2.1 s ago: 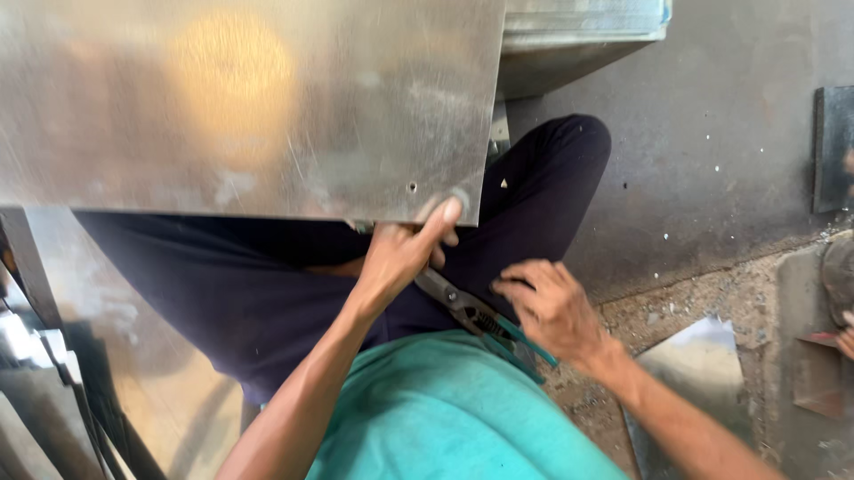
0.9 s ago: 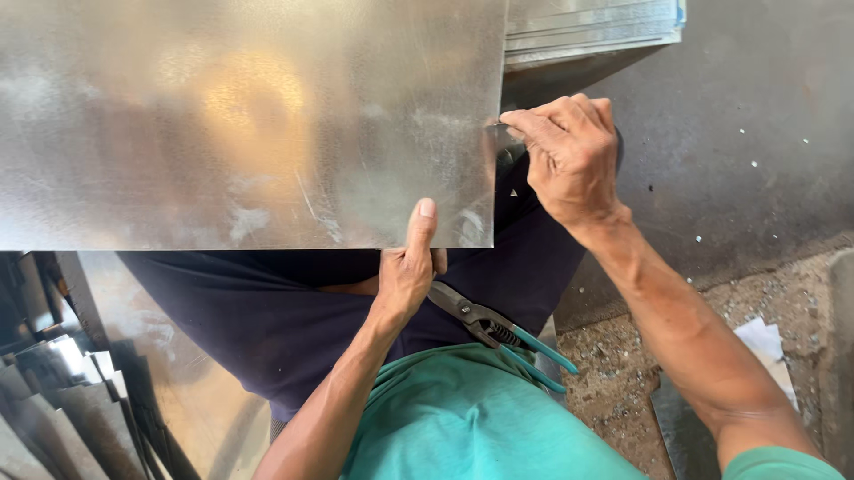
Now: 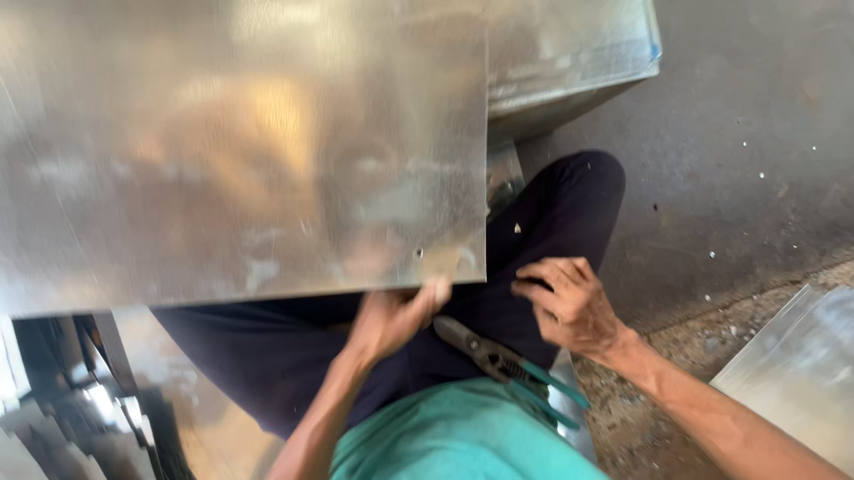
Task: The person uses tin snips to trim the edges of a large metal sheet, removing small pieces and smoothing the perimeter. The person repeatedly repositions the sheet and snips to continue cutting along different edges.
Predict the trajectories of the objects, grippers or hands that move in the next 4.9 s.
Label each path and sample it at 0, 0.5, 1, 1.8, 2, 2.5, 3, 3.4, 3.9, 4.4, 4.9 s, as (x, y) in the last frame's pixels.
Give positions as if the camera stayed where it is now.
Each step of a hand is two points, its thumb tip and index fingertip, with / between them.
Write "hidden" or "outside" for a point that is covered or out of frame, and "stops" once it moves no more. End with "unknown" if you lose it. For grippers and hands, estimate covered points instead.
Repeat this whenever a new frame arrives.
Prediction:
large metal sheet: (243, 147) (268, 49) (378, 197) (339, 147) (352, 154) (372, 169) (335, 177) (220, 257) (233, 224) (235, 235) (229, 231)
tin snips with teal handles: (504, 363) (504, 363) (504, 363) (494, 338) (585, 392) (519, 282) (505, 286) (477, 360) (364, 365) (360, 365) (333, 337)
small notched metal template: (527, 285) (530, 303) (531, 312) (525, 264) stops
left hand: (435, 289)/(425, 298) (340, 279)/(331, 260) (372, 322)/(373, 294) (401, 208)/(407, 210) (460, 219)/(461, 216) (479, 223)/(484, 219) (466, 228)/(471, 222) (176, 345)/(181, 339) (270, 377)/(280, 373) (269, 383)/(280, 381) (287, 380)/(296, 382)
right hand: (531, 305)/(518, 299) (527, 301)/(529, 296) (545, 314)/(552, 310) (556, 382)/(551, 364) (579, 384)/(566, 365) (522, 360)/(495, 322) (507, 366)/(490, 352) (505, 386)/(497, 384) (434, 402)/(401, 368) (421, 386)/(409, 374) (405, 367)/(404, 361)

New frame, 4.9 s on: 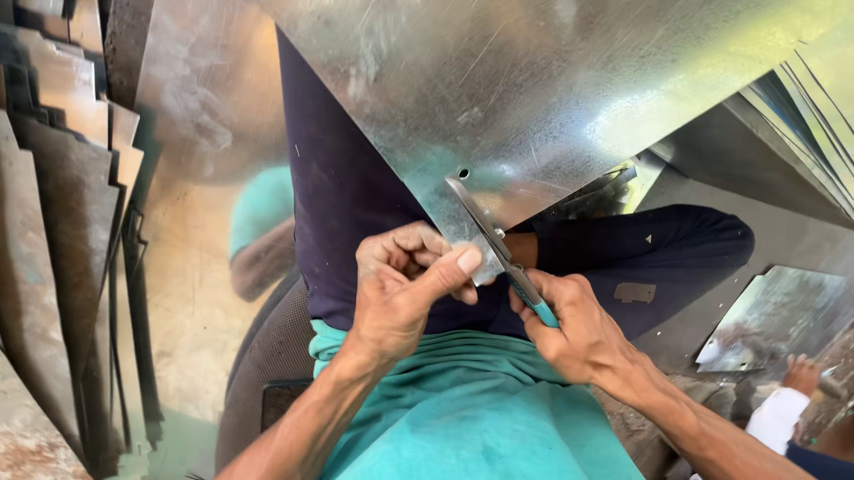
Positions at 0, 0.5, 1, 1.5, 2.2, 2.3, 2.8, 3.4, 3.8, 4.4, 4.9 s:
large metal sheet: (534, 87) (542, 85) (530, 77) (508, 88) (528, 76) (553, 85) (530, 104) (401, 77) (457, 93) (371, 72) (361, 10)
tin snips with teal handles: (504, 256) (509, 252) (591, 225) (585, 191) (582, 283) (574, 274) (569, 261) (531, 252) (488, 225) (509, 301) (516, 310)
left hand: (465, 269)/(462, 274) (407, 225)/(393, 194) (483, 208)/(468, 159) (460, 200)/(380, 132) (628, 199)/(621, 196) (643, 204)/(637, 200) (630, 202)/(623, 195) (479, 181)/(473, 175) (433, 171)/(430, 151) (460, 162)/(449, 151) (331, 25)/outside
right hand: (535, 327)/(527, 319) (546, 315)/(529, 301) (635, 273)/(602, 242) (645, 223)/(620, 212) (558, 347)/(534, 297) (549, 334)/(535, 282) (543, 299)/(535, 279) (526, 283)/(519, 280) (515, 288)/(501, 274) (534, 348)/(533, 352) (486, 331)/(485, 312)

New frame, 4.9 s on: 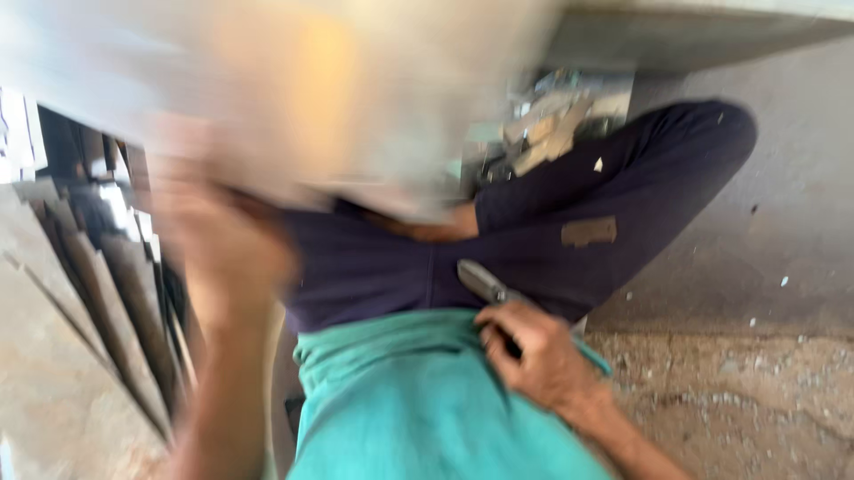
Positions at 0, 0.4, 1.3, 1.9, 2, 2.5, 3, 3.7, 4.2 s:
large metal sheet: (287, 87) (488, 17) (581, 27) (416, 45) (426, 58) (431, 58) (477, 70) (465, 85) (475, 92)
tin snips with teal handles: (514, 304) (513, 316) (513, 333) stops
small notched metal template: (588, 232) (588, 232) hidden hidden hidden (601, 257) (618, 239) (643, 213) hidden
left hand: (209, 129)/(212, 98) (377, 246)/(379, 226) (310, 100)/(359, 97) (390, 233)/(402, 263) (346, 173)/(362, 189) (529, 163)/(627, 126) (561, 233)/(669, 123) (538, 217)/(663, 112) (574, 212)/(697, 106)
right hand: (483, 333)/(480, 315) (382, 194)/(372, 150) (585, 302)/(582, 277) (739, 301)/(734, 287) (734, 252)/(735, 235) (611, 248)/(617, 245) (649, 188)/(658, 181) (656, 227)/(665, 222) (667, 152)/(664, 154)

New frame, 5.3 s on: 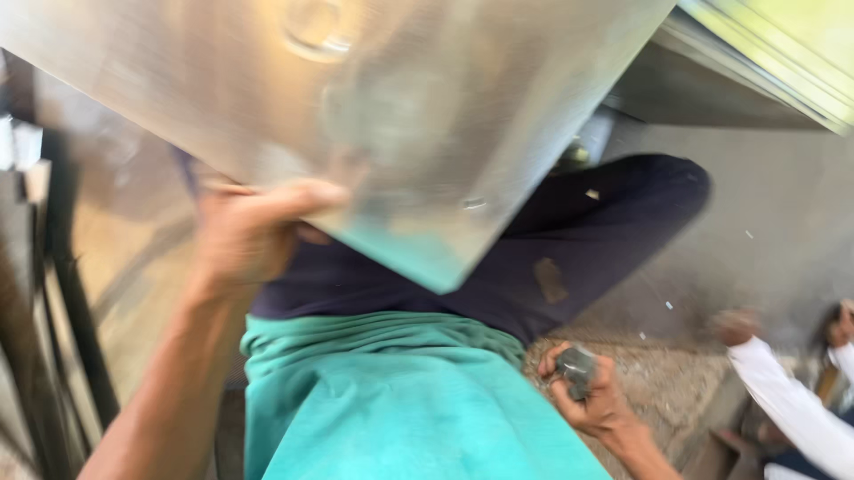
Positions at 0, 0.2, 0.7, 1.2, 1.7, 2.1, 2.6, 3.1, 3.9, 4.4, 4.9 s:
large metal sheet: (367, 107) (359, 102) (336, 104) (382, 49) (513, 34) (500, 44) (474, 39) (465, 38) outside (552, 1) (578, 16)
tin snips with teal handles: (575, 369) (537, 265) (490, 226) (572, 219) (559, 237) (551, 232) (557, 207) (597, 177) (598, 254) (622, 213) (605, 189)
left hand: (333, 184)/(338, 155) (335, 207)/(329, 177) (355, 235)/(370, 233) (377, 137)/(389, 126) (578, 118)/(582, 122) (555, 130)/(556, 124) (552, 146)/(552, 158) (554, 172)/(549, 172) (632, 135)/(625, 117) (649, 111)/(645, 107) (675, 124)/(667, 121)
right hand: (556, 368)/(547, 358) (571, 342)/(532, 289) (548, 315)/(500, 273) (612, 305)/(577, 279) (538, 293)/(528, 241) (528, 280)/(516, 255) (536, 254)/(525, 236) (555, 229)/(545, 219) (558, 299)/(552, 289) (583, 269)/(574, 219) (582, 242)/(574, 213)

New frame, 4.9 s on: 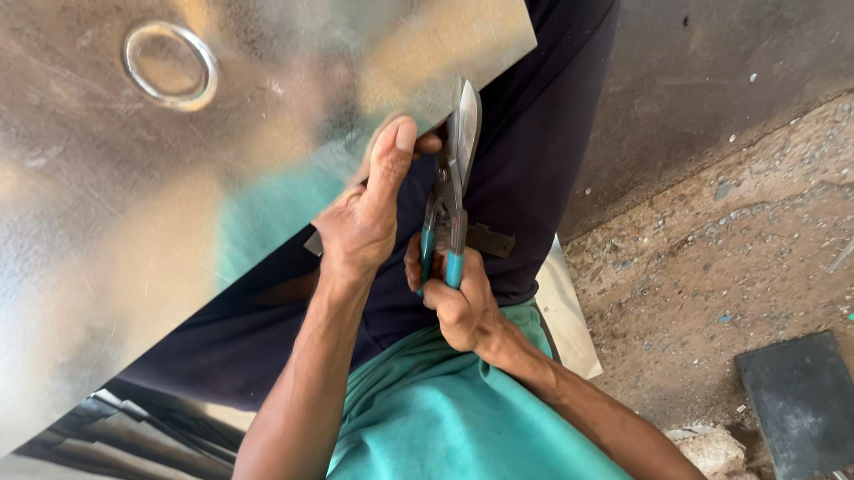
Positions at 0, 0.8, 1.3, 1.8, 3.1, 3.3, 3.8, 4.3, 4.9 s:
large metal sheet: (200, 153) (99, 347) (71, 376) (77, 377) (107, 240) (28, 277) (111, 281) (89, 273) (103, 265)
tin snips with teal handles: (451, 187) (417, 313) (353, 339) (329, 339) (383, 250) (401, 259) (368, 276) (357, 277) (368, 245)
left hand: (410, 139)/(422, 115) (187, 415)/(181, 393) (219, 447)/(183, 405) (223, 449)/(194, 405) (254, 252)/(258, 231) outside (157, 336)/(192, 306) (156, 326)/(172, 292) (155, 320)/(166, 289)
right hand: (439, 287)/(414, 263) (476, 370)/(440, 327) (416, 398)/(379, 354) (393, 383)/(386, 368) (397, 330)/(387, 323) (428, 340)/(412, 333) (418, 338)/(395, 305) (411, 335)/(392, 308) (420, 293)/(418, 286)

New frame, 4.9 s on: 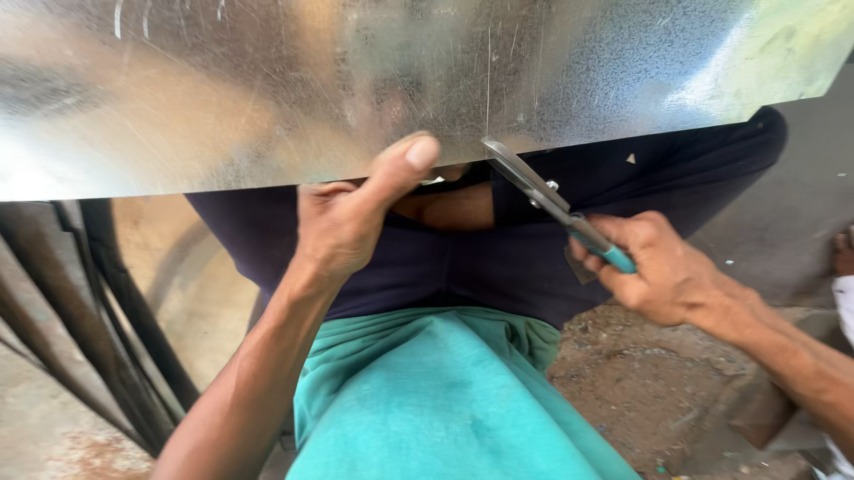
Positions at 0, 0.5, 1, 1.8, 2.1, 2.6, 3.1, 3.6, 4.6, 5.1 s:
large metal sheet: (407, 80) (339, 77) (368, 66) (351, 62) (224, 135) (249, 179) (289, 166) (252, 206) (211, 170) (329, 52)
tin snips with teal handles: (560, 211) (530, 196) (601, 210) (613, 253) (593, 270) (472, 266) (521, 211) (490, 239) (587, 344) (587, 344)
small notched metal template: (579, 264) (579, 264) (579, 264) (579, 264) (579, 264) (579, 264) (579, 264) (579, 264) (582, 260) (627, 172)
left hand: (419, 163)/(422, 142) (497, 129)/(498, 105) (539, 101)/(541, 94) outside (133, 293)/(151, 283) (304, 263)/(340, 233) (333, 232)/(340, 203) (458, 182)/(453, 147) (270, 245)/(254, 220) (414, 206)/(419, 206)
right hand: (599, 274)/(587, 268) (467, 310)/(455, 278) (589, 275)/(613, 254) (571, 298)/(563, 289) (577, 303)/(558, 296) (565, 324)/(516, 281) (600, 250)/(599, 239) (495, 329)/(484, 314) (580, 278)/(605, 252) (611, 203)/(632, 181)

